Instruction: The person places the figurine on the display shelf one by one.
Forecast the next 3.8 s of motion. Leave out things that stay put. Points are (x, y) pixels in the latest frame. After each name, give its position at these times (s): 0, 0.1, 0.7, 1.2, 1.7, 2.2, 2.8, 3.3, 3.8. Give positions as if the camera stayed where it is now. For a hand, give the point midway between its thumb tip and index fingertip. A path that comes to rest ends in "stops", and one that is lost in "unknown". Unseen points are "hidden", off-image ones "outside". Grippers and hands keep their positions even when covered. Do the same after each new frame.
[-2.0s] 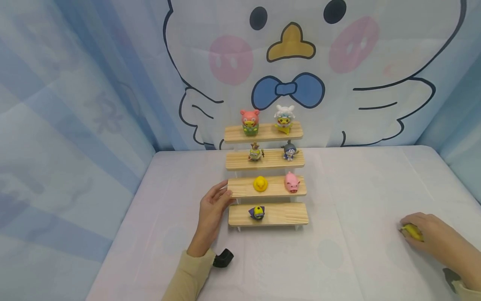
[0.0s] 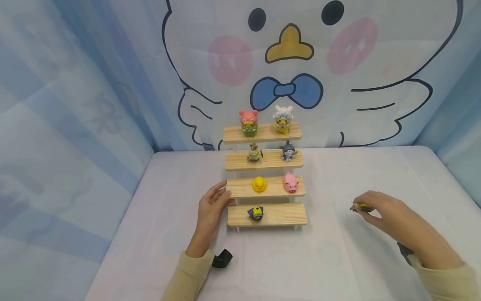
yellow and black figurine: (362, 207) (360, 207) (339, 211) (323, 209) (310, 209) (301, 212) (292, 212) stops
right hand: (358, 212) (355, 211) (335, 213) (320, 212) (308, 211) (299, 213) (291, 211) stops

